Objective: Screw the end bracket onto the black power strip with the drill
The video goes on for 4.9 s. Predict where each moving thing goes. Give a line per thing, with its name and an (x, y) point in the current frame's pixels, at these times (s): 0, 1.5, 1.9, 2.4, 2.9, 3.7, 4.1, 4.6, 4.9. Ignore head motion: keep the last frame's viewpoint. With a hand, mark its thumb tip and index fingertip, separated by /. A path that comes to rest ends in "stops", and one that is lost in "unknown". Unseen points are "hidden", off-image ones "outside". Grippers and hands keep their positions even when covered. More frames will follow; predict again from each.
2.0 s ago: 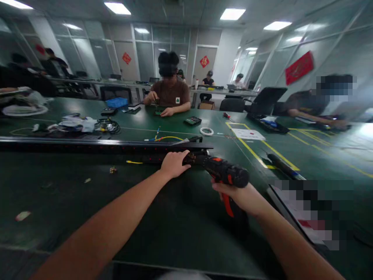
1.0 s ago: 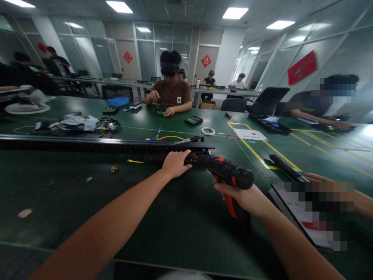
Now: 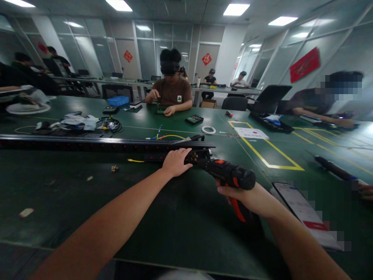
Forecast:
black and orange cordless drill: (233, 177) (231, 176) (232, 177) (234, 176) (238, 176) (231, 175) (227, 178) (224, 179) (223, 178)
left hand: (192, 165)/(192, 149) (193, 163)/(194, 153) (193, 164)/(194, 152) (194, 163)/(193, 154) (190, 156)/(189, 156) (116, 169)/(114, 167) (178, 164)/(178, 151) (191, 164)/(193, 150) (191, 164)/(193, 150)

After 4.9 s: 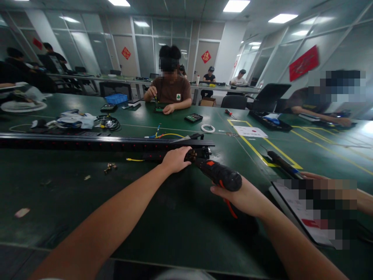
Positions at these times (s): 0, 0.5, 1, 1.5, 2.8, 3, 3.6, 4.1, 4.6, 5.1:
black and orange cordless drill: (222, 177) (219, 178) (219, 177) (217, 178) (216, 176) (218, 174) (216, 175) (224, 171) (226, 171) (228, 170)
right hand: (211, 188)/(215, 188) (209, 188)/(216, 189) (209, 189)/(215, 189) (207, 188)/(215, 191) (204, 188)/(213, 192) (205, 186)/(213, 192) (204, 187)/(211, 190) (208, 182)/(213, 189) (210, 184)/(212, 186) (214, 185)/(216, 187)

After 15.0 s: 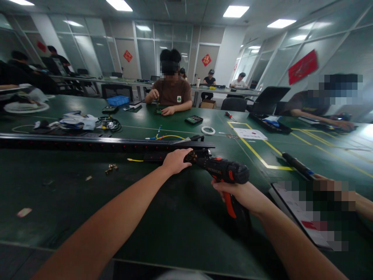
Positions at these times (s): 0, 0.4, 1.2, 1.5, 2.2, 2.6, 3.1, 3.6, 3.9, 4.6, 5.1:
right hand: (214, 186)/(213, 185) (213, 184)/(215, 187) (212, 185)/(217, 188) (213, 185)/(215, 187) (213, 186)/(218, 190) (212, 186)/(218, 192) (213, 186)/(218, 192) (214, 189)/(213, 187) (213, 187)/(208, 181) (216, 193)/(216, 188) (215, 191)/(216, 189)

